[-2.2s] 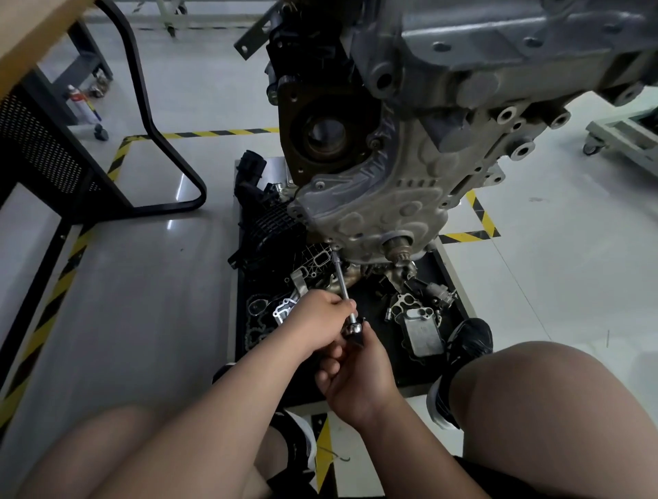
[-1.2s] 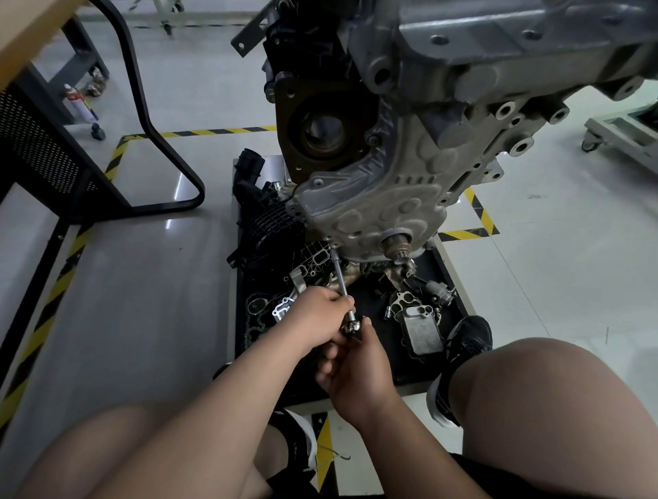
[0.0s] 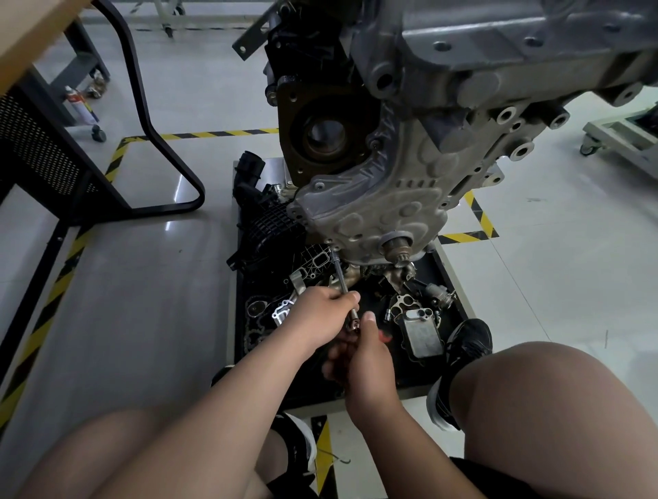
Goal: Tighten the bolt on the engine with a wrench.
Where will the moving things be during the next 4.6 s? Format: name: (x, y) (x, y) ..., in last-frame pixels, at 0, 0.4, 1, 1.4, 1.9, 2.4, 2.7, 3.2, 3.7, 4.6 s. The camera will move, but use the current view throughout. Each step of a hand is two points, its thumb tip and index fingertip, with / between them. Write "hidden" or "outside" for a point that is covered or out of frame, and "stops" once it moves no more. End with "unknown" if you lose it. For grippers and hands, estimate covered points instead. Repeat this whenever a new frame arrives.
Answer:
red-handled ratchet wrench with extension bar: (355, 325) (356, 327) (374, 326) (354, 327) (372, 330) (372, 328) (351, 327) (349, 326) (375, 326) (373, 322)
right hand: (365, 312)/(330, 335) (363, 314)/(334, 336) (358, 314)/(333, 335) (365, 315)/(337, 346) (357, 316)/(331, 349) (353, 314)/(330, 343) (361, 314)/(329, 346) (355, 314)/(323, 338) (357, 310)/(335, 340) (351, 311)/(344, 342)

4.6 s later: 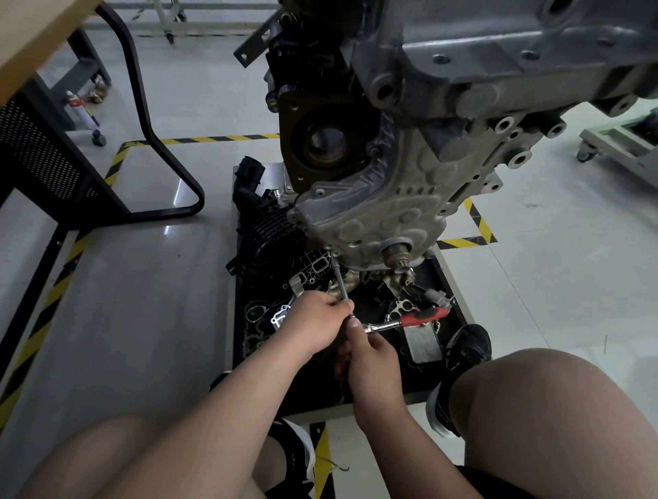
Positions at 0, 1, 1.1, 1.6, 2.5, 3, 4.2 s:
red-handled ratchet wrench with extension bar: (372, 328) (352, 331) (371, 330) (371, 330) (351, 332) (372, 329) (414, 331)
left hand: (350, 297)/(353, 315) (352, 298)/(355, 316) (352, 300)/(353, 318) (351, 302)/(356, 319) (349, 297)/(357, 308) (344, 293)/(351, 309) (286, 278)/(319, 297)
right hand: (351, 317)/(343, 348) (356, 317)/(331, 340) (345, 320)/(343, 343) (342, 321)/(336, 334) (356, 317)/(334, 334) (352, 318)/(337, 341) (381, 347)/(371, 354)

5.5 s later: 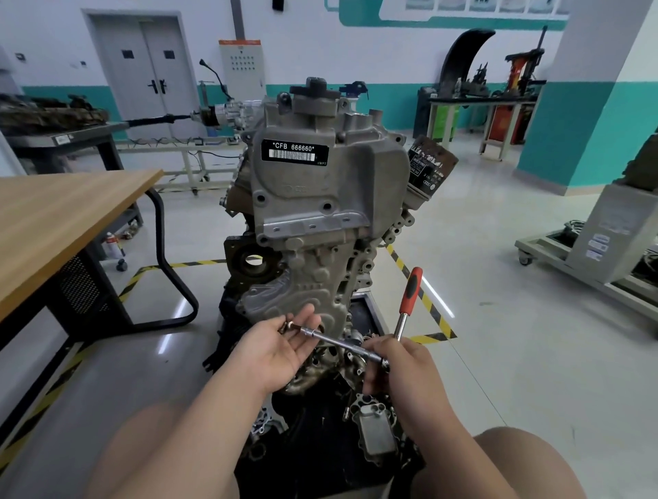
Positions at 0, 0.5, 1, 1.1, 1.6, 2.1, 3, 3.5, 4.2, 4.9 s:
red-handled ratchet wrench with extension bar: (398, 333) (387, 339) (488, 175) (487, 147) (466, 139) (475, 162) (496, 136) (476, 155) (444, 151) (400, 128)
small metal bolt: hidden hidden hidden hidden hidden hidden (372, 97) (351, 106) (354, 112) (347, 102)
left hand: (287, 314)/(296, 313) (283, 292)/(294, 291) (356, 106)/(381, 112) (360, 90)/(383, 95) (363, 108)/(383, 106) (353, 96)/(363, 98) (374, 90)/(383, 92) (363, 108)/(371, 106) (361, 117)/(368, 122) (353, 111)/(367, 111)
right hand: (373, 345)/(357, 353) (362, 344)/(351, 337) (434, 175)/(422, 156) (434, 144)/(425, 123) (426, 136)/(412, 124) (434, 154)/(429, 149) (453, 140)/(446, 137) (436, 154)/(427, 149) (407, 139)/(399, 128) (370, 116)/(372, 116)

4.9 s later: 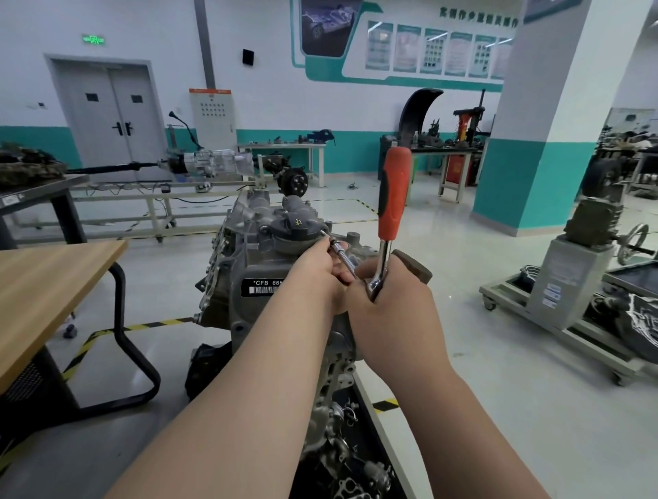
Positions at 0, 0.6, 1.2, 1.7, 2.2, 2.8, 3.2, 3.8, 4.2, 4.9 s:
red-handled ratchet wrench with extension bar: (379, 276) (388, 262) (390, 270) (402, 311) (365, 269) (380, 306) (396, 287) (397, 274) (367, 305) (376, 264)
left hand: (332, 239)/(346, 249) (335, 233)/(356, 247) (341, 248)/(359, 257) (342, 249)/(355, 269) (351, 250)/(357, 260) (348, 248)/(359, 271) (351, 250)/(365, 268) (344, 244)/(354, 270) (339, 245)/(350, 268) (347, 248)/(360, 268)
right hand: (352, 279)/(354, 281) (360, 265)/(350, 264) (359, 270)/(351, 265) (354, 278)/(347, 272) (351, 263)/(365, 263) (365, 269)/(358, 264) (357, 277)/(352, 289) (364, 258)/(345, 277) (363, 266)/(363, 279) (347, 257)/(347, 286)

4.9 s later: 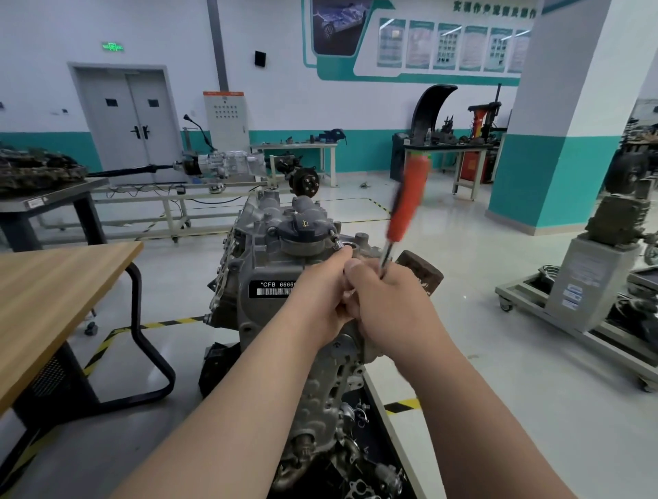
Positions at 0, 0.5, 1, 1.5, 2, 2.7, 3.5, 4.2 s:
red-handled ratchet wrench with extension bar: (383, 265) (386, 305) (358, 262) (392, 306) (398, 286) (390, 304) (370, 270) (375, 314)
right hand: (354, 259)/(354, 288) (377, 271)/(384, 279) (345, 260)/(356, 287) (381, 269)/(384, 278) (369, 272)/(385, 279) (390, 276)/(371, 270) (351, 262)/(364, 272) (372, 288)/(355, 280)

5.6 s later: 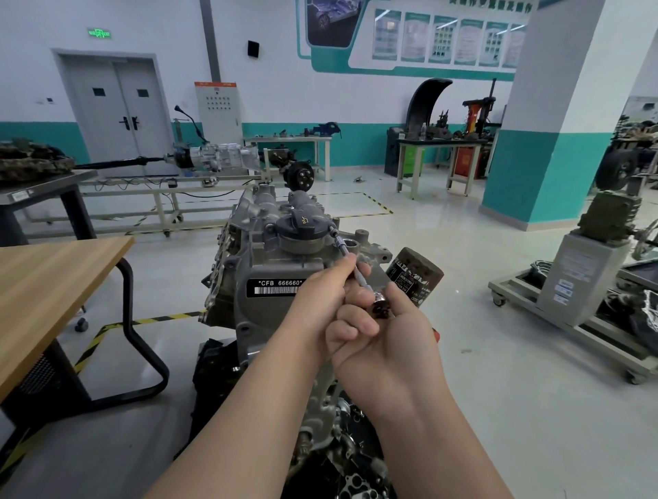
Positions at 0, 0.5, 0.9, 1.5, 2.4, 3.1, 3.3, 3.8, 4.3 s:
red-handled ratchet wrench with extension bar: (380, 306) (407, 282) (381, 273) (389, 300) (378, 262) (383, 291) (380, 261) (394, 280) (379, 311)
left hand: (353, 252)/(367, 273) (357, 254)/(372, 273) (351, 251)/(370, 264) (332, 205)/(347, 191) (362, 249)/(345, 252) (357, 253)/(345, 242) (358, 245)/(346, 240) (355, 242)/(345, 240) (341, 245)/(345, 244)
right hand: (378, 276)/(358, 268) (376, 269)/(355, 290) (355, 264)/(355, 280) (385, 271)/(370, 284) (360, 257)/(377, 262) (382, 263)/(365, 277) (363, 259)/(377, 271) (390, 249)/(380, 268) (377, 286)/(364, 297)

